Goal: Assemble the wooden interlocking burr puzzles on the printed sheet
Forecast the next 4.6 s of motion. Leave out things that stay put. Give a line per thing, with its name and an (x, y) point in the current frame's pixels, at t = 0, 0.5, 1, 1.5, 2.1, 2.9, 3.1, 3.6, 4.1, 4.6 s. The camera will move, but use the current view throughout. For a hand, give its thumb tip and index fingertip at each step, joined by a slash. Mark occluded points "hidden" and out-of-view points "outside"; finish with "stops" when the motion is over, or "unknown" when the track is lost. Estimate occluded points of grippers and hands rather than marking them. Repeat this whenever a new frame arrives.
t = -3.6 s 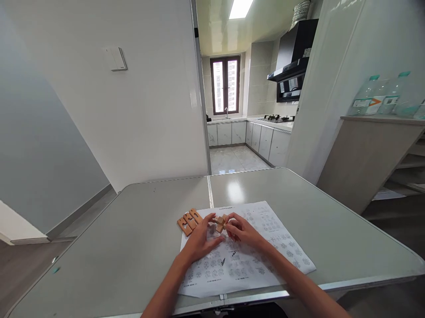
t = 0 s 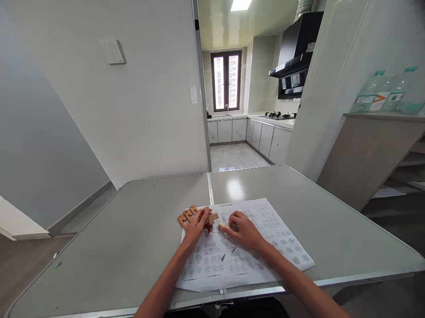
light wooden burr puzzle pieces: (212, 221) (217, 224) (223, 227) (224, 231) (225, 231) (225, 234) (223, 231) (210, 220) (208, 220) (206, 219)
left hand: (209, 211)/(213, 213) (217, 219)/(222, 217) (225, 232)/(226, 225) (225, 233)/(226, 230) (227, 236)/(223, 235) (229, 248)/(227, 224) (226, 243)/(223, 223) (215, 223)/(206, 212) (214, 222)/(205, 212) (210, 217)/(200, 209)
right hand: (224, 227)/(230, 230) (224, 228)/(224, 229) (228, 216)/(228, 226) (230, 215)/(234, 225) (231, 216)/(237, 225) (230, 220)/(229, 226) (230, 219)/(230, 223) stops

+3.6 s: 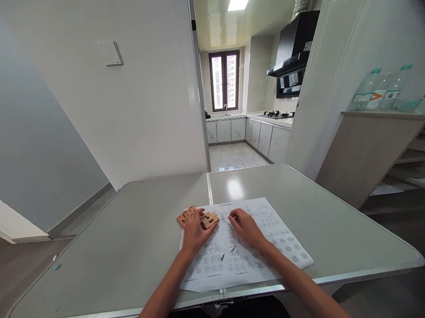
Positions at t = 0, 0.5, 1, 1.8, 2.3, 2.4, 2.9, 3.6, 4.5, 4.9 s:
left hand: (215, 223)/(206, 212) (214, 222)/(204, 213) (210, 217)/(200, 209) (175, 208)/(173, 212) (176, 218)/(169, 222) (178, 219)/(171, 224) (180, 218)/(178, 221) (183, 217)/(181, 219) stops

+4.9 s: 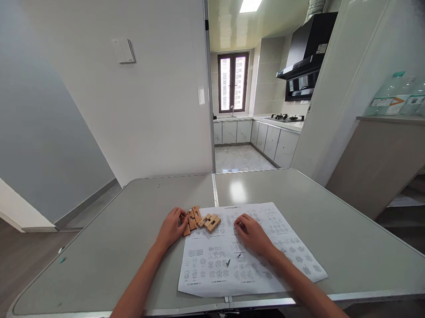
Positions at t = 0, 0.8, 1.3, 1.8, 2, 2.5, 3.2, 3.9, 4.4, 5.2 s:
flat brown slotted wooden piece: (186, 228) (185, 222) (186, 223) (191, 220) (191, 220) (190, 219) (190, 218) (242, 241) (225, 230) (212, 226)
flat brown slotted wooden piece: (192, 220) (191, 217) (192, 217) (195, 215) (195, 215) (194, 216) (194, 214) (247, 238) (230, 228) (222, 228)
flat brown slotted wooden piece: (198, 216) (198, 216) (198, 216) (198, 214) (198, 214) (197, 213) (197, 211) (253, 239) (234, 228) (231, 225)
left hand: (188, 216)/(186, 219) (193, 222)/(193, 213) (197, 226)/(194, 208) (203, 220)/(196, 207) (201, 219)/(193, 207) (199, 218)/(191, 207) (200, 217)/(191, 203) (253, 254)/(250, 220) (235, 242)/(233, 214) (218, 242)/(216, 211)
right hand: (237, 225)/(235, 229) (237, 225)/(235, 230) (237, 225)/(235, 230) (237, 225)/(235, 229) (237, 225)/(235, 229) (237, 225)/(235, 230) (237, 225)/(235, 230) (245, 210)/(243, 213) (235, 224)/(233, 216) (229, 237)/(229, 216)

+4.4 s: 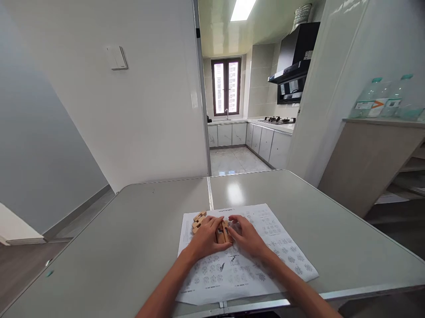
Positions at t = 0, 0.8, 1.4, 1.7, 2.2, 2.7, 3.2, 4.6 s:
flat brown slotted wooden piece: (220, 235) (207, 231) (209, 236) (212, 241) stops
flat brown slotted wooden piece: (225, 232) (217, 232) (219, 232) (220, 233) (218, 233) (220, 234) (221, 220) (228, 229)
flat brown slotted wooden piece: (230, 232) (227, 229) (226, 228) (227, 227) (229, 222) (230, 220) (232, 217) (223, 228)
left hand: (231, 246)/(228, 218) (214, 247)/(211, 216) (217, 247)/(218, 222) (224, 244)/(220, 232) (220, 238)/(222, 233) (224, 239)/(224, 236) (215, 217)/(216, 223) (219, 222)/(220, 229)
right hand: (230, 228)/(228, 219) (225, 241)/(225, 220) (225, 239)/(225, 219) (226, 238)/(226, 219) (228, 232)/(229, 216) (228, 228)/(232, 214) (230, 226)/(234, 211) (224, 244)/(224, 217)

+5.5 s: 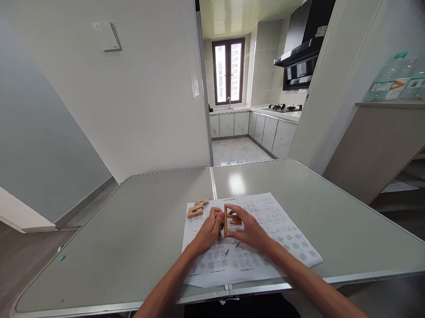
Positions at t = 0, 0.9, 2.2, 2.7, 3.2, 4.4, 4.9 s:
flat brown slotted wooden piece: (215, 229) (215, 229) (215, 232) (214, 237) (215, 231) (252, 223) (235, 240)
flat brown slotted wooden piece: (232, 220) (217, 205) (217, 204) (216, 204) (215, 205) (227, 230) (214, 230)
flat brown slotted wooden piece: (226, 221) (212, 209) (213, 208) (213, 208) (211, 208) (222, 238) (211, 237)
left hand: (223, 213)/(223, 218) (207, 201)/(208, 210) (209, 201)/(209, 210) (209, 201)/(209, 210) (208, 202)/(208, 210) (217, 239)/(218, 238) (209, 238)/(203, 227)
right hand: (225, 234)/(225, 207) (224, 241)/(215, 225) (222, 247)/(213, 222) (223, 246)/(214, 223) (225, 232)/(220, 228) (260, 227)/(255, 232) (244, 239)/(240, 246)

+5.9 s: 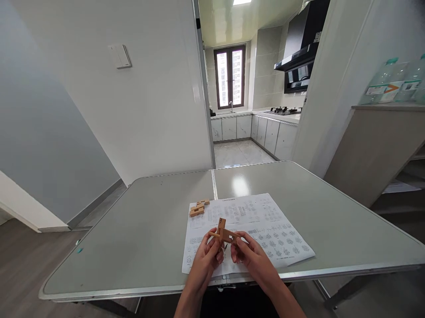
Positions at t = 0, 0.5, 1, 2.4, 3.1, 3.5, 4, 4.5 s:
flat brown slotted wooden piece: (228, 236) (226, 238) (224, 243) (235, 239) (282, 202) (279, 204) stops
flat brown slotted wooden piece: (220, 228) (220, 228) (227, 233) (233, 233) (276, 197) (278, 203) stops
flat brown slotted wooden piece: (214, 235) (211, 234) (223, 241) (229, 239) (261, 218) (278, 207) stops
left hand: (219, 241)/(218, 230) (218, 241)/(216, 228) (220, 244)/(223, 230) (232, 250)/(224, 230) (230, 247)/(231, 241) (231, 248)/(234, 245) (232, 249)/(235, 247) (232, 249)/(235, 249)
right hand: (239, 238)/(233, 238) (236, 238)/(231, 239) (233, 241)/(228, 246) (243, 230)/(239, 233) (268, 204)/(267, 200) (256, 236)/(254, 234) (256, 237)/(254, 238) (258, 237)/(255, 238)

